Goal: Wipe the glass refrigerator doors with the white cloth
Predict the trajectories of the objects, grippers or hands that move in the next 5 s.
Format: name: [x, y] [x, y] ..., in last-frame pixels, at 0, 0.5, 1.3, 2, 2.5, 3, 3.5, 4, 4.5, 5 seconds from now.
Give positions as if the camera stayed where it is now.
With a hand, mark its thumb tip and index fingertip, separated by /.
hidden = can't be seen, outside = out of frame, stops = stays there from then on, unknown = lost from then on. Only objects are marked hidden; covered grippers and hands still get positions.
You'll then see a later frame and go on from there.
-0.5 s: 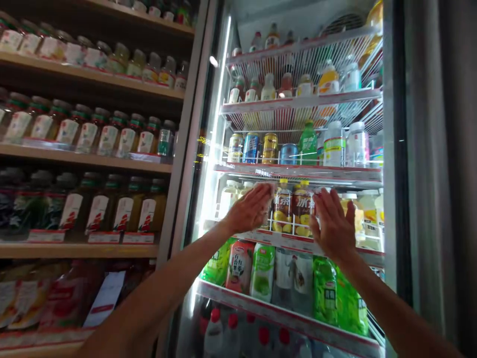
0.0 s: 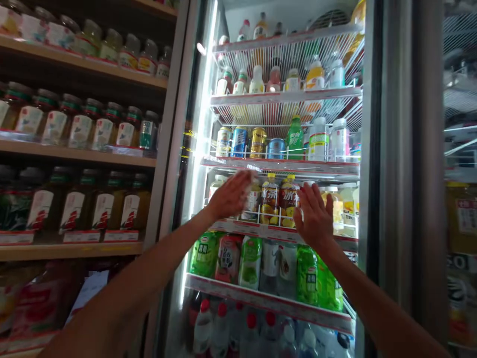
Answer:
white cloth: [247, 184] [238, 180] [223, 172] [235, 188] [229, 189] [239, 201] [283, 210] [278, 210] [269, 219] [299, 235]
right hand: [297, 209]/[297, 188] [299, 209]/[298, 188] [300, 208]/[298, 191] [301, 209]/[299, 191] [297, 210]/[293, 190] [235, 222]/[234, 204] [268, 234]/[268, 212] [284, 230]/[284, 210] [278, 239]/[272, 220] [301, 255]/[297, 235]

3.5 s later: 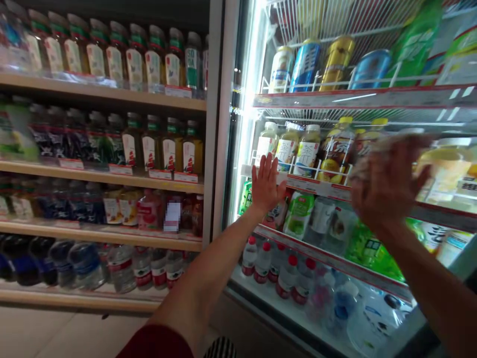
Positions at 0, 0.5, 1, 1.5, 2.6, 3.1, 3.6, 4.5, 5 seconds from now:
white cloth: [380, 159] [367, 161] [349, 171] [392, 195] [371, 225] [395, 301] [336, 266] [305, 215] [274, 197]
left hand: [285, 181]/[276, 158] [287, 181]/[280, 157] [291, 185]/[286, 163] [302, 199]/[294, 175] [301, 228]/[299, 208] [303, 250]/[302, 229] [295, 260]/[299, 241] [267, 256]/[268, 237] [244, 243]/[243, 224]
right hand: [343, 189]/[351, 162] [368, 186]/[380, 160] [355, 196]/[355, 173] [385, 218]/[390, 195] [371, 252]/[367, 234] [399, 310]/[387, 288] [350, 283]/[335, 268] [308, 248]/[297, 232] [276, 230]/[266, 215]

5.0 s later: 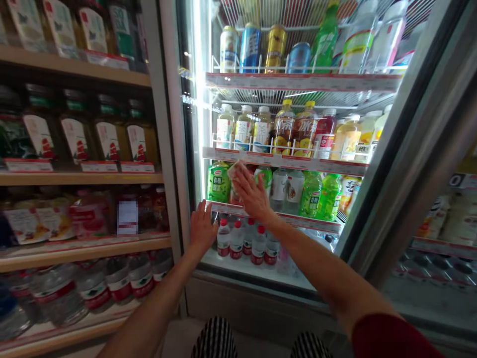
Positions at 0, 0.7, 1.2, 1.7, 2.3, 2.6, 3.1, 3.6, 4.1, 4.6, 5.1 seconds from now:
white cloth: [236, 172] [197, 196] [246, 165] [270, 201] [332, 190] [347, 219] [351, 194] [335, 186] [302, 193] [346, 168] [293, 159]
left hand: [214, 221]/[211, 204] [188, 221]/[182, 205] [208, 214]/[204, 196] [248, 211]/[251, 194] [268, 220]/[274, 203] [270, 222]/[278, 206] [269, 222]/[276, 206] [261, 221]/[267, 204] [259, 215]/[264, 198] [258, 201]/[261, 183] [250, 193]/[251, 174]
right hand: [242, 202]/[231, 189] [211, 208]/[197, 202] [248, 196]/[238, 184] [279, 214]/[268, 205] [322, 217]/[319, 204] [342, 229]/[343, 213] [331, 217]/[334, 201] [320, 209]/[320, 192] [312, 205]/[306, 190] [326, 191]/[327, 174] [289, 187]/[283, 171]

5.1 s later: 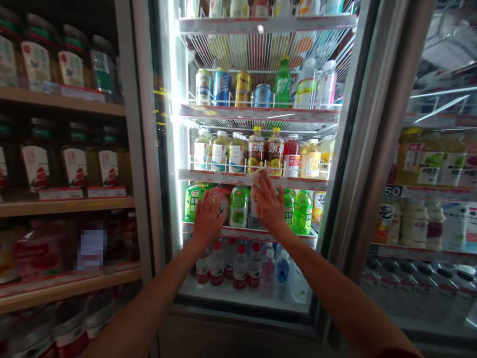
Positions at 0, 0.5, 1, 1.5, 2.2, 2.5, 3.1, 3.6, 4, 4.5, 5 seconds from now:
white cloth: [259, 180] [215, 198] [189, 163] [178, 181] [188, 160] [221, 152] [264, 143] [242, 119] [232, 129] [223, 131] [220, 145]
left hand: [223, 214]/[222, 195] [203, 212]/[202, 195] [174, 208]/[169, 192] [192, 183]/[177, 172] [198, 168]/[186, 153] [230, 164]/[223, 143] [259, 151]/[266, 129] [261, 138]/[261, 113] [246, 142]/[244, 119] [236, 148]/[232, 125] [222, 160]/[220, 141]
right hand: [258, 206]/[251, 191] [228, 209]/[215, 196] [194, 192]/[181, 180] [243, 184]/[237, 169] [283, 171]/[281, 154] [298, 163]/[305, 142] [313, 158]/[320, 138] [321, 155]/[334, 135] [300, 157]/[308, 136] unknown

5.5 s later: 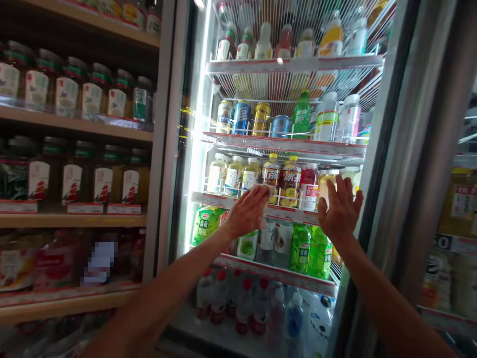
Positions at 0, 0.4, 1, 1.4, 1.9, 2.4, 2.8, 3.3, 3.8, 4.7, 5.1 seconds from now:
white cloth: [260, 202] [265, 207] [230, 206] [211, 199] [213, 219] [228, 251] [232, 249] [233, 225] [233, 208] [314, 232] [361, 241]
left hand: [254, 208]/[263, 191] [256, 213]/[264, 196] [238, 216]/[239, 199] [227, 218]/[226, 201] [222, 236]/[222, 220] [221, 259]/[227, 246] [224, 258]/[230, 245] [230, 236]/[237, 222] [243, 228]/[244, 211] [305, 245]/[322, 233] [344, 261]/[369, 250]
right hand: [321, 199]/[329, 179] [315, 205]/[322, 185] [301, 216]/[306, 197] [302, 216]/[305, 197] [284, 236]/[286, 217] [284, 236]/[285, 218] [285, 236]/[285, 218] [291, 238]/[293, 219] [307, 245]/[311, 226] [351, 266]/[359, 246] [389, 273]/[403, 252]

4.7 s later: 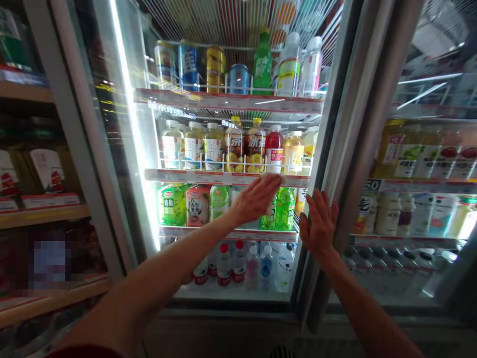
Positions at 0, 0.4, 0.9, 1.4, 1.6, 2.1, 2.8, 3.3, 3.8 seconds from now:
white cloth: [273, 191] [312, 192] [306, 176] [302, 148] [226, 84] [236, 90] [205, 65] [114, 96] [181, 94]
left hand: [265, 203]/[279, 190] [298, 212]/[318, 198] [296, 189]/[316, 175] [285, 156]/[306, 141] [242, 105]/[241, 77] [232, 118]/[233, 86] [161, 141]/[144, 117] [125, 153]/[110, 133] [147, 154]/[132, 131]
right hand: [302, 214]/[308, 196] [330, 214]/[340, 194] [320, 192]/[330, 171] [313, 172]/[324, 148] [308, 167]/[319, 142] [244, 130]/[239, 96] [206, 100]/[198, 69] [135, 119]/[116, 104] [196, 117]/[181, 99]

